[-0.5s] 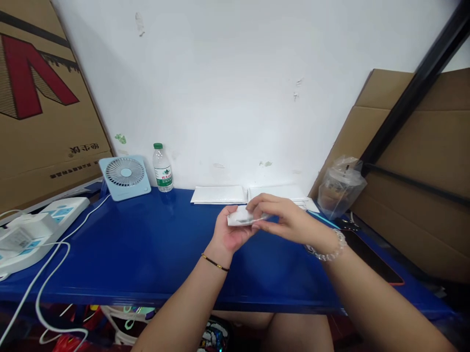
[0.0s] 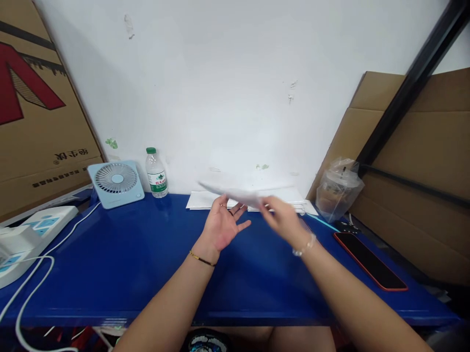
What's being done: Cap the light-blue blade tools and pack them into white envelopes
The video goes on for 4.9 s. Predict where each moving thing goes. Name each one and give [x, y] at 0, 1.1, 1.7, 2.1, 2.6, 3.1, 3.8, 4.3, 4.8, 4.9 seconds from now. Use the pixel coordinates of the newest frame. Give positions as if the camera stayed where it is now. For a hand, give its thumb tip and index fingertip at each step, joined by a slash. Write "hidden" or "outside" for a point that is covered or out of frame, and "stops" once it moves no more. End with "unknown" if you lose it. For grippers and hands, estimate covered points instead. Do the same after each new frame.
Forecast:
white padded envelope: [234, 194] [202, 198] [208, 194] [225, 185] [188, 183] [207, 177] [172, 250] stops
bunch of light-blue blade tools: hidden hidden hidden [251, 228] [247, 220] [244, 232] [251, 238] stops
light-blue blade tool: hidden hidden hidden hidden hidden hidden [243, 223] [245, 217] [238, 213] [238, 214]
left hand: [227, 198]/[236, 195] [190, 196]/[200, 201] [213, 184]/[210, 179] [236, 178]/[227, 171] [195, 175]/[188, 169] [216, 194]/[209, 174] [237, 228]/[238, 218] [240, 217]/[241, 223] [235, 215]/[235, 216] [235, 215]/[235, 217]
right hand: [263, 207]/[257, 202] [231, 203]/[229, 201] [254, 210]/[245, 211] [253, 213]/[250, 222] [259, 210]/[261, 224] [253, 221]/[259, 232] [251, 216]/[259, 227] [258, 214]/[253, 211] [262, 209]/[259, 211] [262, 210]/[258, 211]

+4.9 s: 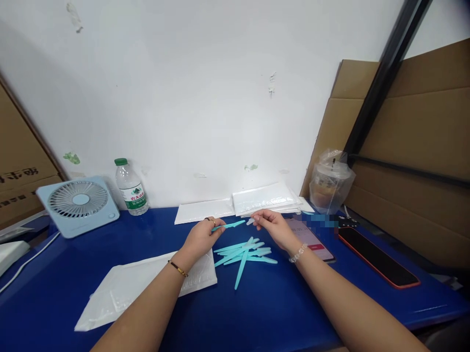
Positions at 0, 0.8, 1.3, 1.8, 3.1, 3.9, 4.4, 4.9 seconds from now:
light-blue blade tool: [229, 225] [232, 235] hidden hidden hidden hidden hidden hidden
light-blue blade tool: hidden hidden [242, 238] [232, 235] hidden hidden hidden hidden
clear plastic blade cap: [250, 222] [248, 231] hidden hidden hidden hidden hidden hidden
left hand: [225, 227]/[226, 228] [224, 235]/[229, 234] [237, 239]/[237, 243] [230, 236]/[232, 234] [237, 242]/[238, 238] [233, 239]/[234, 237] [242, 249]/[239, 251] [238, 246]/[239, 236]
right hand: [255, 217]/[251, 218] [252, 238]/[249, 236] [254, 235]/[254, 234] [247, 237]/[246, 233] [263, 245]/[262, 242] [264, 240]/[264, 239] [260, 248]/[262, 246] [265, 244]/[265, 240]

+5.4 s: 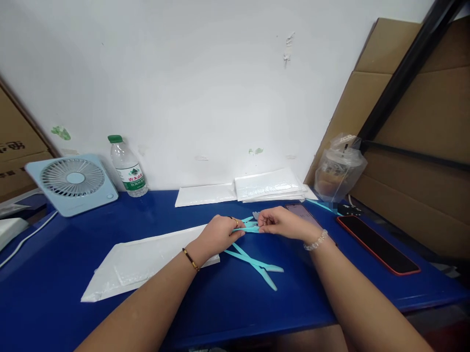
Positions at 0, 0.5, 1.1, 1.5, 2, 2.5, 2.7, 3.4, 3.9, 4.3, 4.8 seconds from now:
light-blue blade tool: [257, 263] [257, 263] [258, 225] [254, 213] [254, 214] [251, 215] [247, 213] [243, 208] [243, 208] [237, 207] [242, 208]
clear plastic blade cap: hidden hidden hidden hidden hidden hidden [267, 203] [267, 198] [262, 199] [260, 202] [256, 205]
left hand: [246, 230]/[246, 229] [240, 228]/[242, 217] [250, 233]/[248, 235] [249, 216]/[248, 231] [249, 217]/[243, 234] [247, 217]/[246, 234] [243, 215]/[242, 235] [240, 215]/[240, 228] [235, 212]/[238, 217] [230, 211]/[229, 217] [234, 212]/[233, 218]
right hand: [263, 232]/[263, 231] [267, 220]/[265, 219] [269, 209]/[265, 219] [263, 198]/[269, 214] [263, 200]/[271, 215] [260, 199]/[267, 216] [269, 194]/[276, 210] [269, 198]/[273, 208] [268, 198]/[264, 199] [266, 200]/[264, 198] [259, 203]/[258, 207]

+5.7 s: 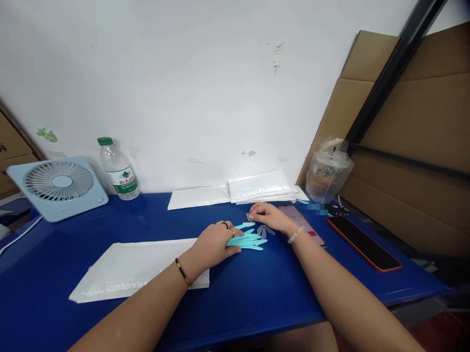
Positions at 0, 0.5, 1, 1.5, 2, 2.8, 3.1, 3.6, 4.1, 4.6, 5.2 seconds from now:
bunch of light-blue blade tools: [245, 240] [236, 245] stops
light-blue blade tool: [244, 226] [237, 227] [235, 222] [232, 221] [233, 218] [233, 218] hidden hidden hidden hidden hidden
light-blue blade tool: hidden hidden hidden hidden hidden [239, 228] [235, 215] [237, 213] [229, 217] hidden hidden
clear plastic blade cap: hidden [254, 217] [251, 216] [254, 214] [255, 215] [254, 215] [253, 208] [252, 208] hidden hidden hidden
clear plastic blade cap: hidden hidden hidden hidden hidden hidden hidden hidden hidden [256, 221] [256, 210]
left hand: [240, 246]/[244, 234] [227, 229]/[225, 231] [224, 223]/[222, 228] [224, 223]/[221, 227] [232, 233]/[229, 232] [230, 228]/[226, 235] [225, 217]/[225, 224] [229, 216]/[225, 223] [224, 219]/[224, 218] [233, 236]/[237, 230] [234, 242]/[232, 245]
right hand: [251, 216]/[252, 218] [257, 219]/[258, 219] [254, 217]/[254, 218] [256, 216]/[256, 216] [257, 216]/[257, 213] [256, 218]/[254, 217] [257, 210]/[255, 208] [257, 209]/[254, 208] [247, 218]/[242, 214] [260, 222]/[258, 222] [257, 210]/[256, 210]

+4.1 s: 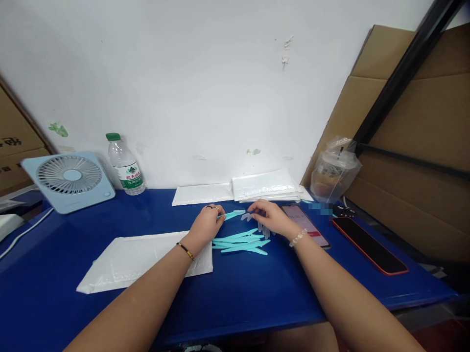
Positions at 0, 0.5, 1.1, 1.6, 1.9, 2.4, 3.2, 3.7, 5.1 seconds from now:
light-blue blade tool: hidden hidden hidden hidden hidden hidden [249, 226] [240, 213] hidden
clear plastic blade cap: hidden [259, 219] [259, 208] [255, 207] [256, 209] [251, 211] hidden hidden hidden
left hand: [227, 216]/[227, 216] [236, 233]/[240, 227] [237, 239]/[235, 242] [228, 219]/[225, 223] [226, 219]/[224, 222] [228, 219]/[227, 222] [234, 228]/[233, 231] [228, 216]/[225, 221] [231, 224]/[229, 228]
right hand: [250, 216]/[245, 212] [263, 220]/[261, 220] [261, 208]/[259, 208] [260, 205]/[256, 205] [259, 208]/[258, 207] [253, 215]/[252, 211] [262, 203]/[261, 202] [258, 204]/[258, 209] [263, 222]/[259, 222]

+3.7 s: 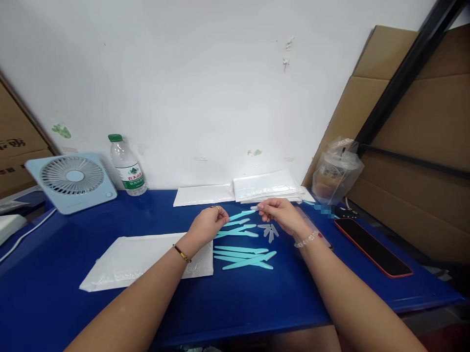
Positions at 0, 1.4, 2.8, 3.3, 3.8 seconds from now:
clear plastic blade cap: hidden hidden [262, 206] [254, 217] hidden
left hand: [230, 217]/[227, 222] [233, 225]/[231, 229] [235, 222]/[230, 225] [235, 223]/[232, 226] [244, 254]/[240, 254]
right hand: [260, 205]/[260, 209] [264, 223]/[261, 223] [265, 201]/[268, 204] [254, 210]/[258, 216] [269, 224]/[272, 225]

